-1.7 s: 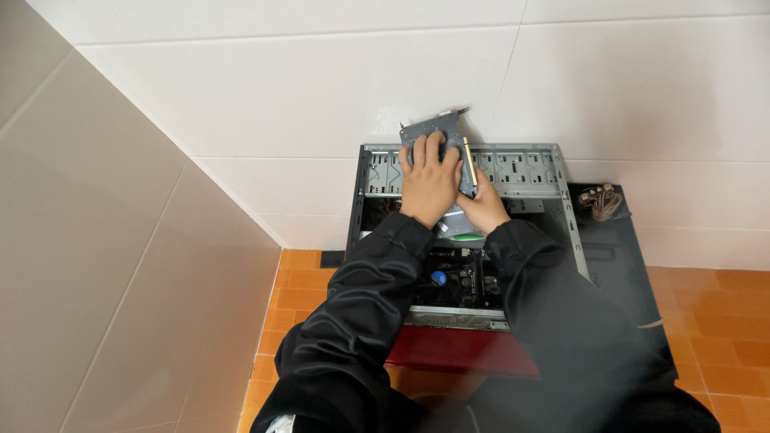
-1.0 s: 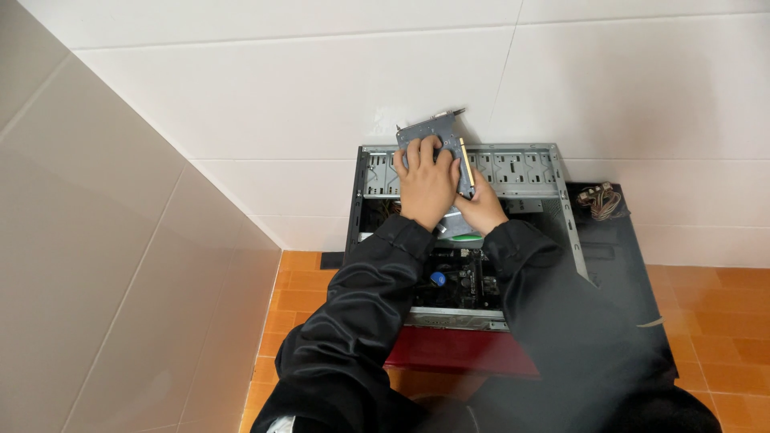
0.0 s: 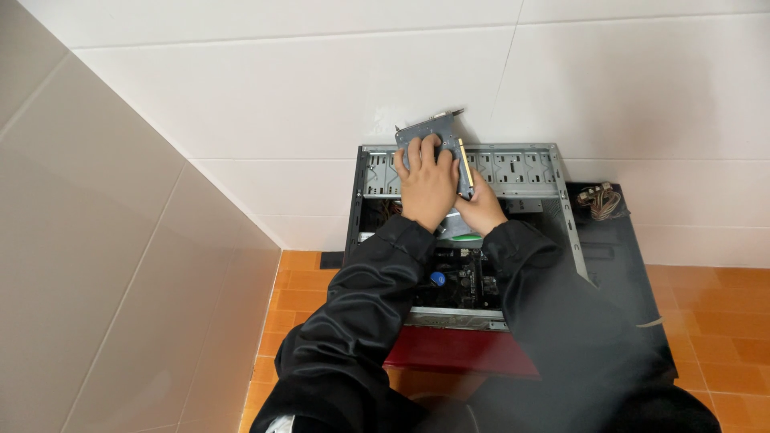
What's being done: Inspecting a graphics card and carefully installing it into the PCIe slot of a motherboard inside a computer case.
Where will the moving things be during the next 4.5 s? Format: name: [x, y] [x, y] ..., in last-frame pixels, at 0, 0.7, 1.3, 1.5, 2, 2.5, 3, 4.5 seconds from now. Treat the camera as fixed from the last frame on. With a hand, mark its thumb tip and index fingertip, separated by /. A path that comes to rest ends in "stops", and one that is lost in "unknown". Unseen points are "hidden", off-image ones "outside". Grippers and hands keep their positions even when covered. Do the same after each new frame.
graphics card: [438, 176] [439, 176] [451, 168] [460, 160] [463, 158] [469, 153] [470, 153] [494, 144]
left hand: [456, 159]/[444, 166] [460, 161]/[449, 162] [442, 146]/[412, 116] [460, 155]/[419, 126] [467, 162]/[455, 151] [470, 162]/[459, 149] [467, 158]/[459, 145] [478, 178]/[463, 149]
right hand: [443, 193]/[449, 173] [445, 192]/[451, 171] [450, 182]/[459, 169] [459, 173]/[470, 163] [465, 170]/[474, 158] [468, 170]/[478, 154] [467, 170]/[477, 153] [501, 160]/[499, 162]

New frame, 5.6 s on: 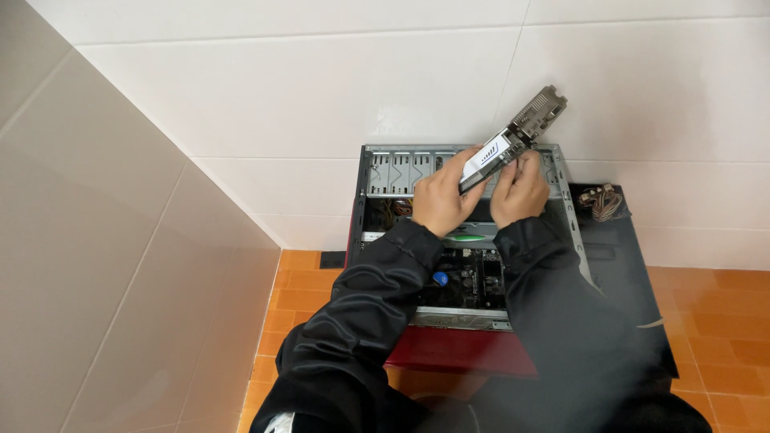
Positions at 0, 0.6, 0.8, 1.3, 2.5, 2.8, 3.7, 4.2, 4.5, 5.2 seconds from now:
right hand: [515, 160]/[511, 160] [523, 167]/[517, 153] [520, 169]/[516, 153] [522, 170]/[517, 156] [523, 163]/[505, 158] [526, 166]/[509, 153] [519, 169]/[509, 153] [522, 166]/[522, 147] [523, 164]/[514, 163] [516, 157]/[512, 163]

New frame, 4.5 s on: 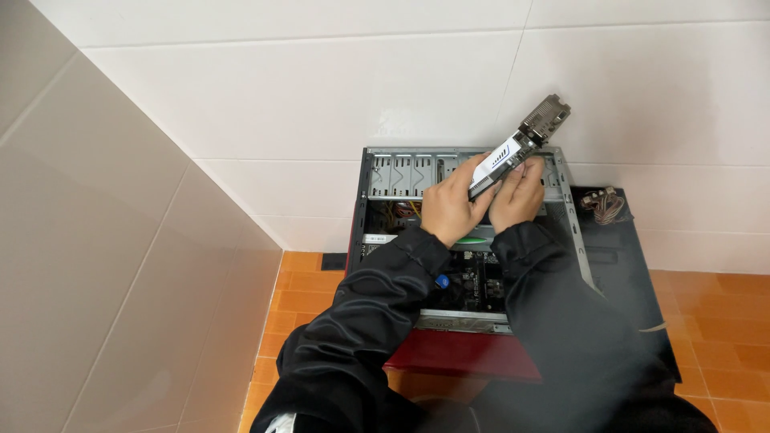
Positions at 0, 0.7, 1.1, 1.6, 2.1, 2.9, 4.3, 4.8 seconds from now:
graphics card: [513, 150] [503, 146] [512, 149] [519, 153] [510, 148] [501, 146] [481, 140] [477, 154]
left hand: [494, 184]/[484, 154] [495, 182]/[474, 153] [497, 183]/[483, 153] [497, 185]/[490, 156] [495, 182]/[483, 151] [487, 180]/[473, 147] [476, 165]/[458, 139] [472, 163]/[465, 141]
right hand: [524, 166]/[515, 165] [518, 159]/[514, 165] [525, 161]/[513, 167] [524, 167]/[522, 151] [521, 163]/[506, 173] [516, 157]/[506, 176] [531, 150]/[521, 154] [481, 163]/[482, 155]

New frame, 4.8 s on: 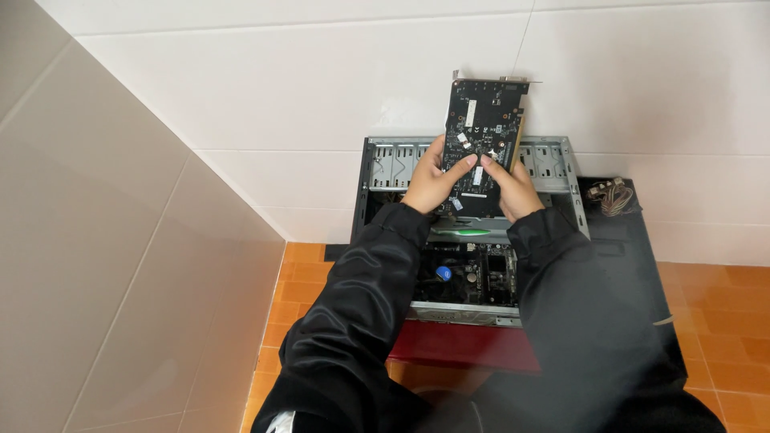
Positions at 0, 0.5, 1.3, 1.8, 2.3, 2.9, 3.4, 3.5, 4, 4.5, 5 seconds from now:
graphics card: [480, 147] [483, 155] [499, 148] [502, 148] [501, 149] [499, 149] [492, 152] [489, 155] [483, 159] [480, 163] [475, 162]
left hand: [475, 156]/[468, 134] [482, 168]/[469, 144] [366, 151]/[368, 149] [369, 165]/[377, 160] [378, 164]/[376, 162] [380, 161]/[374, 162] [463, 155]/[455, 149] [466, 156]/[456, 150] [470, 159]/[458, 153] [470, 159]/[456, 156] [470, 155]/[438, 129]
right hand: [484, 156]/[485, 148] [485, 152]/[484, 158] [498, 144]/[501, 148] [500, 145]/[505, 148] [500, 144]/[505, 149] [500, 144]/[502, 150] [491, 145]/[497, 150] [489, 148]/[493, 153] [471, 155]/[481, 161] stops

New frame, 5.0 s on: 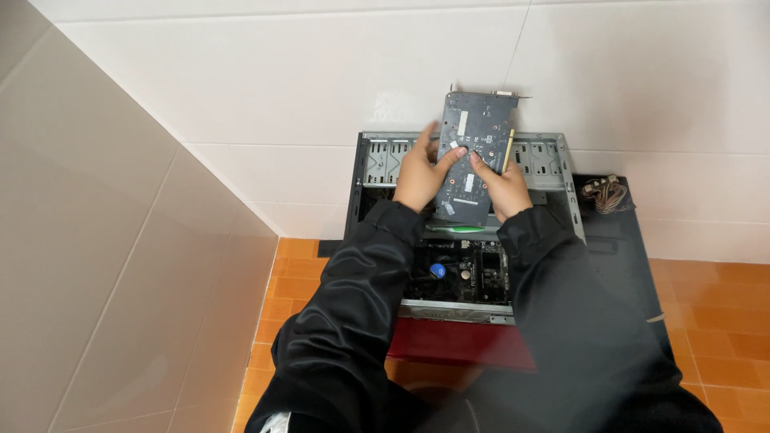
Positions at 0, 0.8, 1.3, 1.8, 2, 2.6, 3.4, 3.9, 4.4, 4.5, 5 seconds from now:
left hand: [466, 150]/[435, 124] [463, 156]/[443, 129] [465, 156]/[445, 131] [464, 153]/[458, 148] [464, 151]/[462, 145] [462, 153]/[457, 147] [461, 160]/[460, 151] [460, 157]/[458, 151] [460, 156]/[459, 150] [461, 158]/[461, 151] [464, 158]/[467, 151]
right hand: [466, 150]/[472, 158] [466, 167]/[471, 159] [464, 164]/[471, 156] [465, 160]/[473, 154] [465, 159]/[476, 154] [460, 158]/[473, 154] [462, 163]/[471, 159] stops

